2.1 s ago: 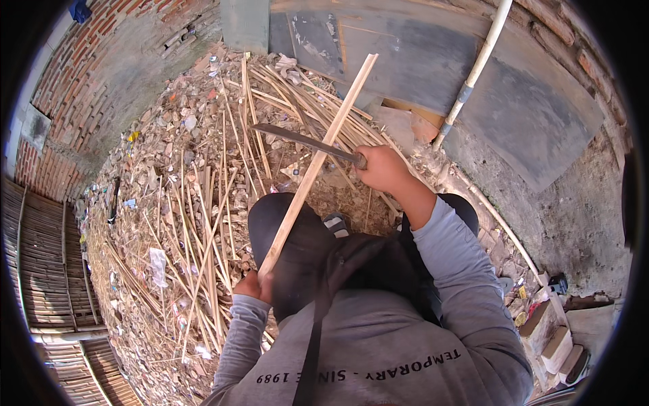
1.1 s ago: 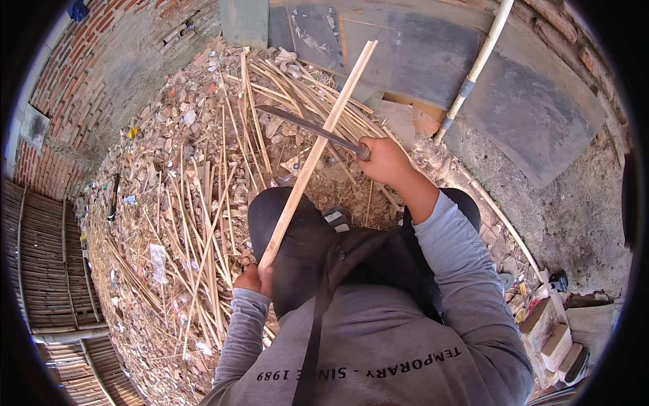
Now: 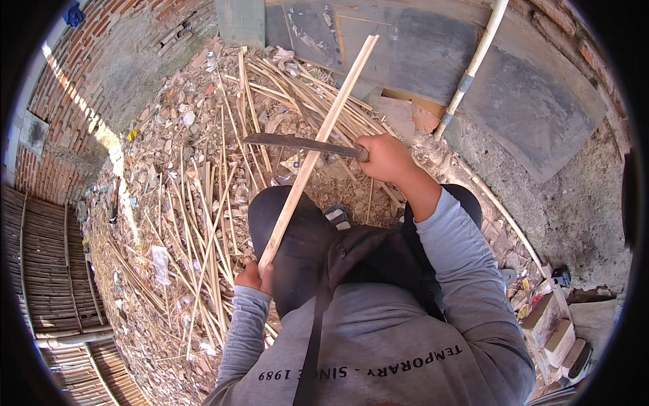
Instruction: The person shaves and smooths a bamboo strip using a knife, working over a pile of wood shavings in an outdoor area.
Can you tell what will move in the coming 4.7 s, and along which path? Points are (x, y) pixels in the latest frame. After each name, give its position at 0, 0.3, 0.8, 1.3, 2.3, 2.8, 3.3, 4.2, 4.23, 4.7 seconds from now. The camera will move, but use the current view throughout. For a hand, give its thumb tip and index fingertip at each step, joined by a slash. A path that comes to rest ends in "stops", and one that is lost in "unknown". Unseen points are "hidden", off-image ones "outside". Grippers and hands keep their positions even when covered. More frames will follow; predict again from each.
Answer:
long knife: (306, 144) (299, 148) (298, 155) (300, 165) (315, 133) (317, 125) (320, 122) (307, 150) stops

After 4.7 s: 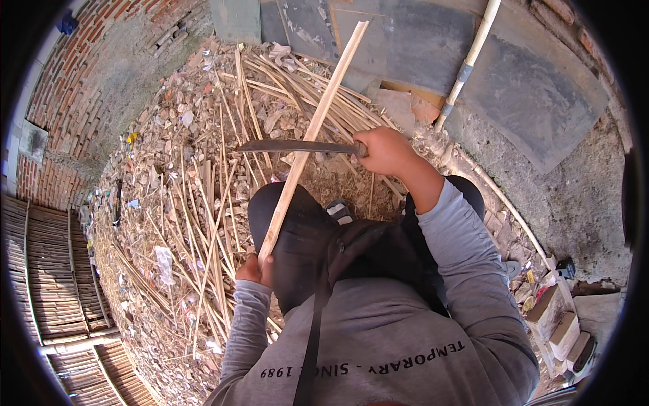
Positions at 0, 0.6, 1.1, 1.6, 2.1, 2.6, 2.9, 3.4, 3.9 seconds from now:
long bamboo strip: (308, 141) (309, 141) (316, 152) (310, 153) (315, 152) stops
long knife: (303, 146) (305, 144) (330, 117) (322, 122) (323, 118) (317, 124) (308, 149) (305, 152) (311, 135)

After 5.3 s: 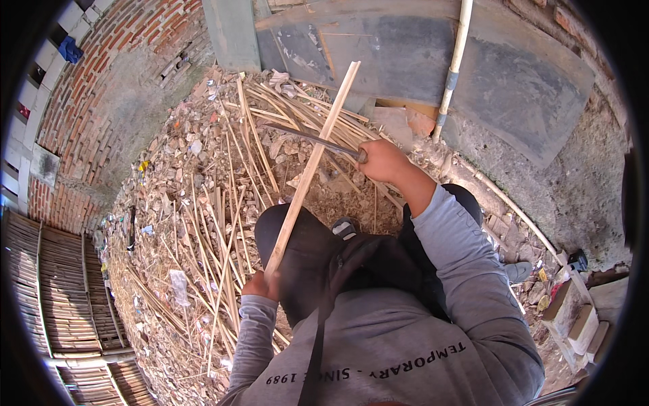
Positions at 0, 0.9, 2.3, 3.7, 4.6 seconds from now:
long knife: (315, 139) (315, 143) (308, 158) (306, 168) (298, 188)
right hand: (357, 170)/(359, 161) (356, 174)/(359, 164) (354, 180)/(359, 171) (358, 179)/(360, 169) (355, 190)/(353, 181)

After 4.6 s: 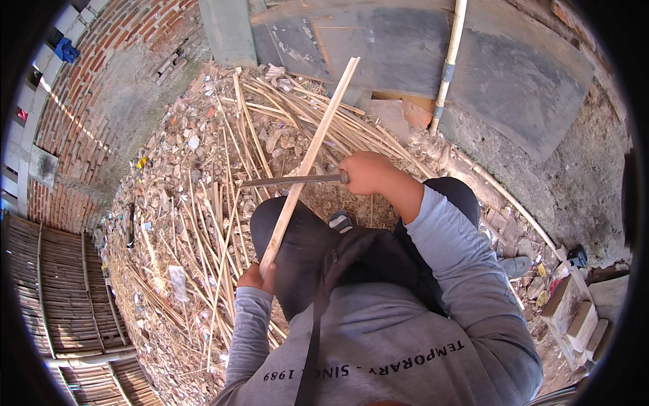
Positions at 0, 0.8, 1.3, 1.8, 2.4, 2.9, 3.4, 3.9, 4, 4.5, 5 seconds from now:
long knife: (295, 180) (306, 148) (299, 162) (308, 146) (300, 173) (306, 151) (309, 145) (304, 153) (331, 108) (305, 145) (292, 184)
right hand: (352, 183)/(351, 173) (354, 168)/(357, 157) (349, 179)/(349, 167) (352, 172)/(355, 163) (354, 182)/(354, 170) (358, 168)/(357, 159) (355, 165)/(358, 156) (354, 167)/(356, 158) (361, 148)/(365, 139) (350, 167)/(352, 156) (347, 181)/(347, 172)

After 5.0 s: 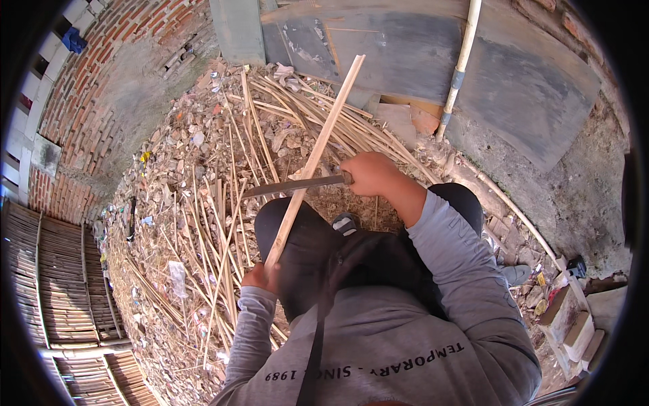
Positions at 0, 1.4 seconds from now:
long knife: (298, 185) (306, 158)

